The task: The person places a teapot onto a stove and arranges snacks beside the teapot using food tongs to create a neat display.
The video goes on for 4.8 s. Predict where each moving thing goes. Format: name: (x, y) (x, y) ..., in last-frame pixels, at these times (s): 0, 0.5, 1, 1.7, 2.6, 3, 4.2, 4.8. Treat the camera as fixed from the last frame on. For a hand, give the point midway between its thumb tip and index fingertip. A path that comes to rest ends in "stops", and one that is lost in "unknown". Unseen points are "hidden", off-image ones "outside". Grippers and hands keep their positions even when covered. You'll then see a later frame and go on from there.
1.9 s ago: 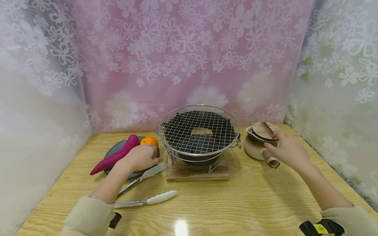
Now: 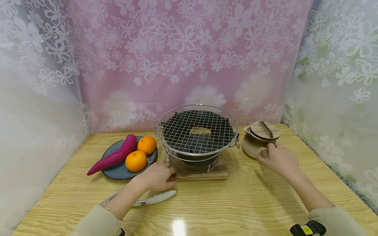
right hand: (266, 154) (267, 156) (267, 155) (269, 153) (272, 154) (274, 155) (284, 152) (282, 150)

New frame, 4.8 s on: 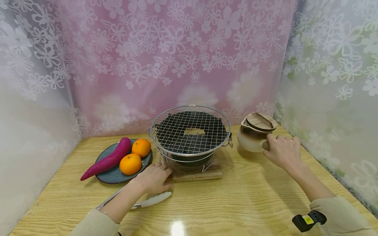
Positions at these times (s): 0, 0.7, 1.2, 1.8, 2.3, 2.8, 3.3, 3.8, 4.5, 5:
ceramic teapot with wooden lid: (255, 133) (253, 129) (251, 126) (251, 123) (251, 121) (248, 118) (246, 114) (245, 111) (244, 106) (244, 104)
right hand: (274, 147) (270, 143) (269, 140) (268, 138) (270, 135) (267, 131) (264, 128) (263, 124) (262, 118) (263, 116)

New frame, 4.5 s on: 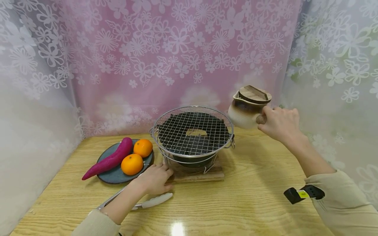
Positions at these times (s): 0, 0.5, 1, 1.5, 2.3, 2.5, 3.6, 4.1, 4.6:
ceramic teapot with wooden lid: (247, 108) (247, 105) (247, 103) (246, 100) (245, 97) (245, 97) (241, 96) (238, 95) (234, 96)
right hand: (266, 120) (266, 118) (266, 115) (266, 113) (266, 110) (265, 110) (263, 109) (260, 108) (256, 109)

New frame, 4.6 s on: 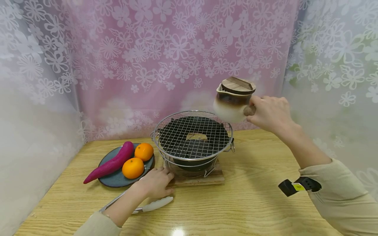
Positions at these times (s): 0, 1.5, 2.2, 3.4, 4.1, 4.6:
ceramic teapot with wooden lid: (233, 100) (225, 104) (222, 107) (214, 109) (211, 111) (209, 111)
right hand: (254, 112) (247, 114) (244, 116) (236, 118) (232, 120) (232, 119)

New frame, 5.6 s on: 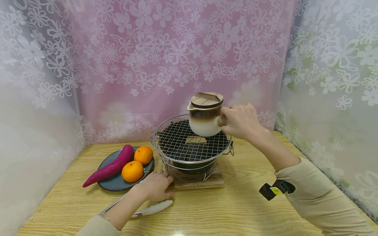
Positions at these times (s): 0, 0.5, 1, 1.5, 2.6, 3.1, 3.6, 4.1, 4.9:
left hand: (177, 187) (177, 187) (177, 187) (177, 186) (175, 187) (169, 190) (160, 193) (152, 198) (146, 200)
right hand: (228, 123) (228, 124) (229, 124) (227, 122) (242, 128) (247, 149) (233, 168) (224, 180) (215, 186)

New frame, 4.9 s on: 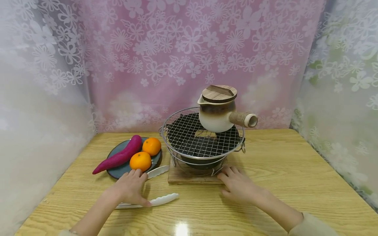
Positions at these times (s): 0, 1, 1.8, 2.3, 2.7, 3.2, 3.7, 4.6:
metal tongs with white tips: (144, 205) (144, 205) (147, 204) (147, 205) (144, 203) (145, 201) (144, 199) (144, 193)
left hand: (153, 193) (153, 195) (156, 192) (154, 190) (152, 189) (150, 187) (149, 187) (145, 179)

